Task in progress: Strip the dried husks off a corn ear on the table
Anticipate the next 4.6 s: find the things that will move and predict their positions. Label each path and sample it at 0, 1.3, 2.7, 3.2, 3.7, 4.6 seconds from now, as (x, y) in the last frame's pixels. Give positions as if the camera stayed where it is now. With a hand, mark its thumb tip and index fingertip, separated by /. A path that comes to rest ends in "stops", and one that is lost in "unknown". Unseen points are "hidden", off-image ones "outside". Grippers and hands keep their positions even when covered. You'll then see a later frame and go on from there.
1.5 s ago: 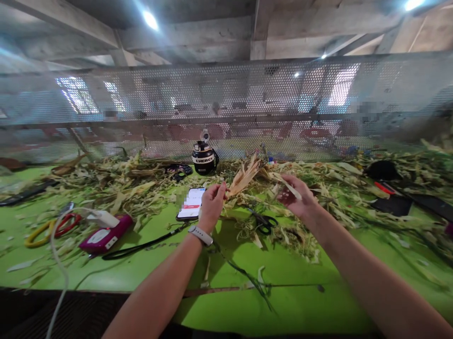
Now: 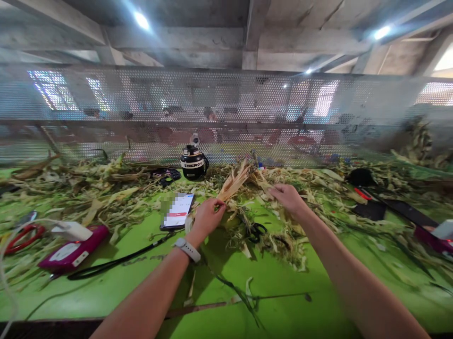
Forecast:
broad yellow-green corn husk: (265, 186) (239, 196) (276, 186) (254, 219) (249, 215) (254, 211)
left hand: (223, 206)/(224, 207) (241, 205)/(242, 210) (242, 208)/(243, 208) (255, 220)/(257, 222) (252, 218)/(249, 220) (253, 225)/(252, 217)
right hand: (266, 190)/(273, 200) (247, 194)/(244, 203) (283, 155)/(283, 146) (264, 175)/(266, 166) (255, 205)/(256, 212) (258, 204)/(263, 202)

